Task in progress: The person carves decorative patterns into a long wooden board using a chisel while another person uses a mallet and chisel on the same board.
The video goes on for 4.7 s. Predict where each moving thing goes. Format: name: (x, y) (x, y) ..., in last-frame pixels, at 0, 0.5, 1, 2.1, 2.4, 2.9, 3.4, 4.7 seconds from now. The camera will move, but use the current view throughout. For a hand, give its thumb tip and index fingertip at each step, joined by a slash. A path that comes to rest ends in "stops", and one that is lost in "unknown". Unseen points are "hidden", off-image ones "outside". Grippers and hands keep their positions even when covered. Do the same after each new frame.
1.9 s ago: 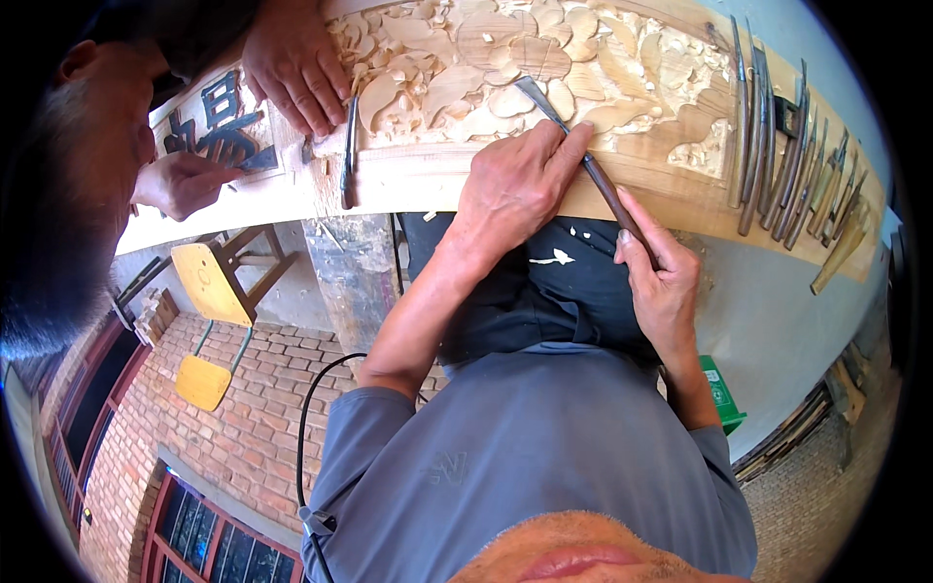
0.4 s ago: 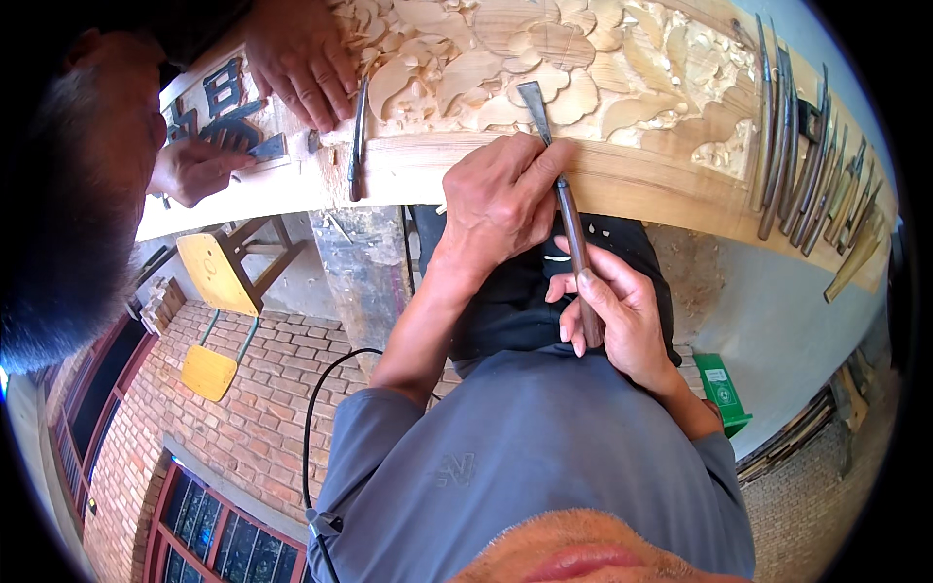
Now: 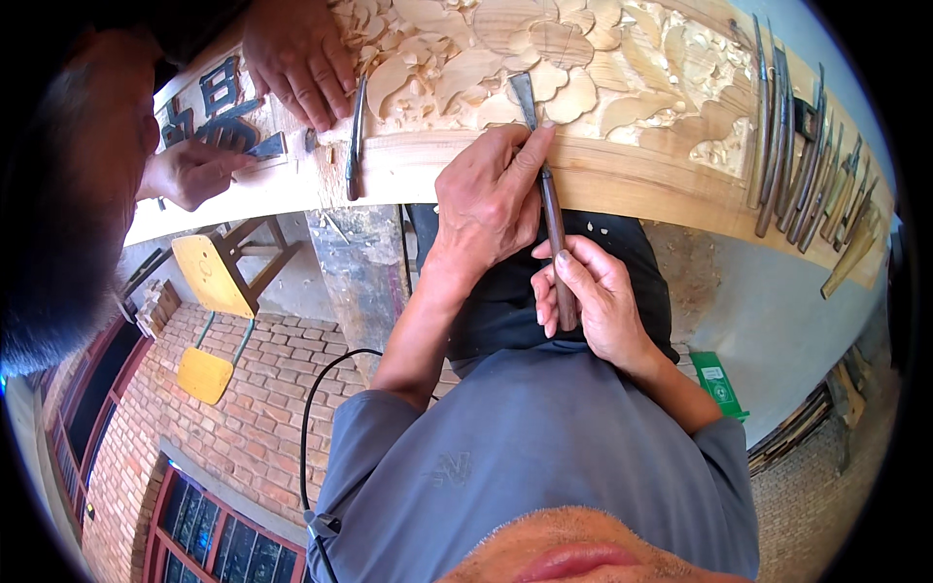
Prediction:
wide flat chisel with dark wooden handle: (545, 178) (552, 190) (500, 188) (479, 199) (473, 198) (469, 194) (468, 191) (486, 203)
left hand: (529, 177)/(553, 128) (540, 195)/(534, 158) (488, 279)/(486, 276) (455, 294)/(459, 278) (445, 288)/(452, 274) (443, 280)/(452, 267) (439, 273)/(450, 261) (451, 290)/(472, 291)
right hand: (566, 253)/(539, 253) (560, 263)/(540, 267) (495, 254)/(518, 267) (436, 239)/(471, 228) (431, 230)/(465, 224) (430, 222)/(457, 216) (428, 213)/(453, 209) (439, 241)/(468, 236)

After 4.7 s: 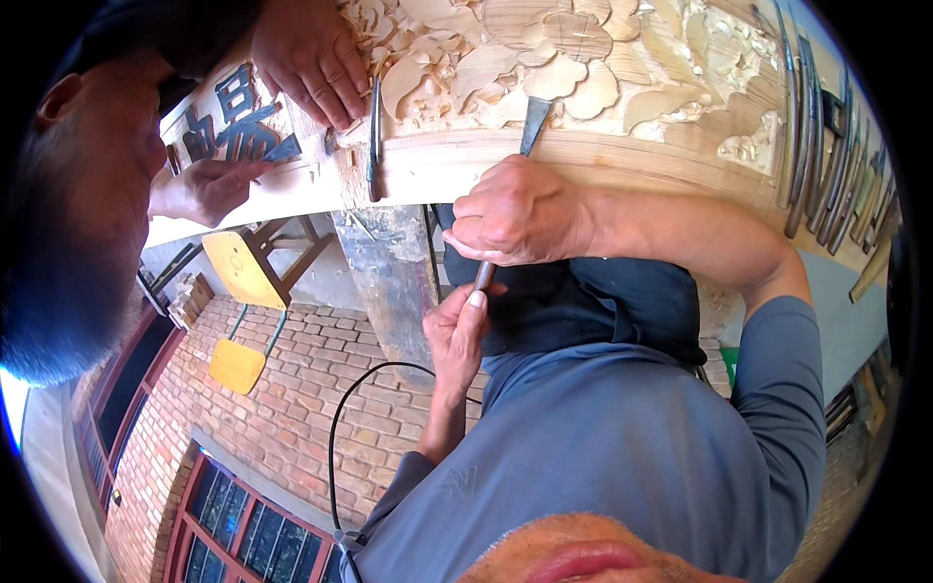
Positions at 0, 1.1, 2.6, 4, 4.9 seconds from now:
wide flat chisel with dark wooden handle: (509, 201) (582, 196) (854, 160) (718, 178) (645, 179)
left hand: (475, 289)/(497, 288) (550, 293)/(556, 276) (606, 280)/(600, 262) (497, 358)/(479, 314) (381, 165)/(369, 159)
right hand: (461, 241)/(490, 236) (601, 270)/(609, 257) (869, 198)/(862, 208) (706, 240)/(701, 226) (643, 231)/(640, 233)

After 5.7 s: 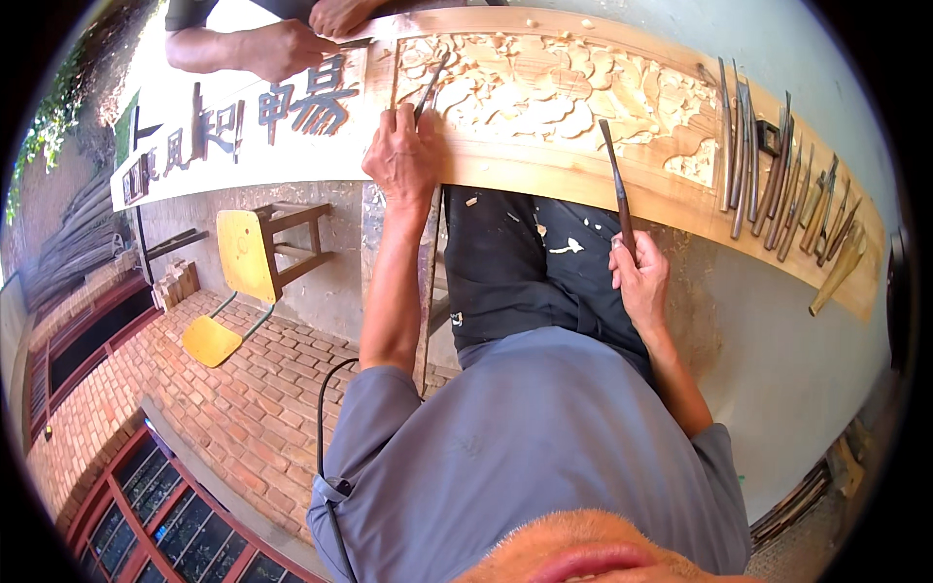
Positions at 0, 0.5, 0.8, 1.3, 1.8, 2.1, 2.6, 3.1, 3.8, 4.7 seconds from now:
wide flat chisel with dark wooden handle: (621, 197) (649, 206) (623, 190) (604, 177) (589, 225) (605, 211) (597, 196) (587, 191) (586, 183) (590, 162)
left hand: (426, 117)/(416, 117) (588, 184)/(565, 162) (641, 241)/(635, 198) (648, 213)/(612, 187) (627, 266)/(614, 230) (579, 230)/(584, 205) (586, 208)/(591, 160) (580, 202)/(582, 159) (581, 191)/(577, 145) (589, 188)/(576, 135)
right hand: (615, 243)/(612, 244) (636, 257)/(647, 232) (638, 255)/(645, 221) (630, 235)/(630, 215) (614, 272)/(615, 246) (617, 266)/(618, 239) (609, 264)/(611, 226) (601, 263)/(603, 223) (600, 247)/(600, 207) (612, 230)/(611, 195)

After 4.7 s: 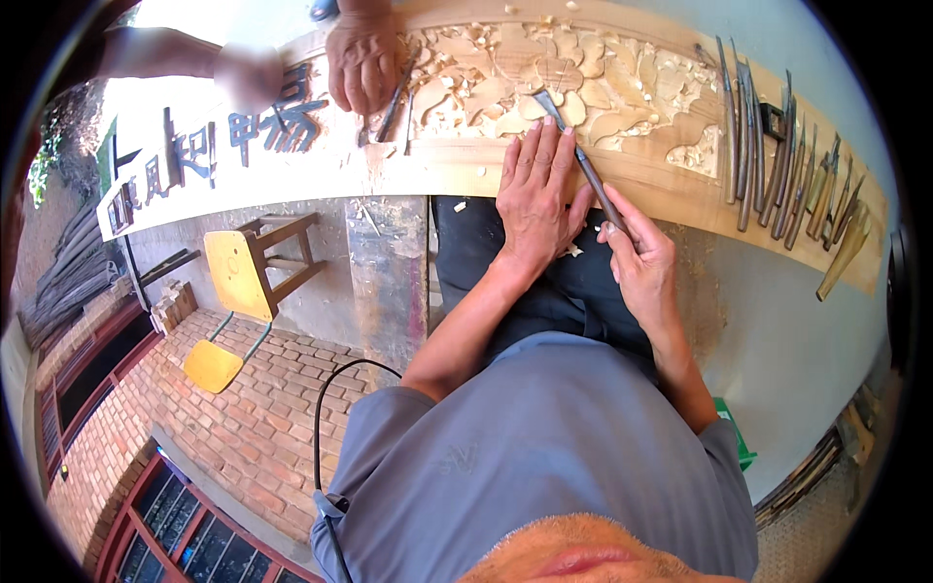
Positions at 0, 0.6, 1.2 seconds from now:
wide flat chisel with dark wooden handle: (585, 162) (615, 203) (623, 212)
left hand: (585, 189)/(568, 133) (581, 151)/(535, 99) (576, 167)/(543, 126)
right hand: (611, 233)/(608, 196) (592, 257)/(595, 282) (598, 259)/(597, 281)

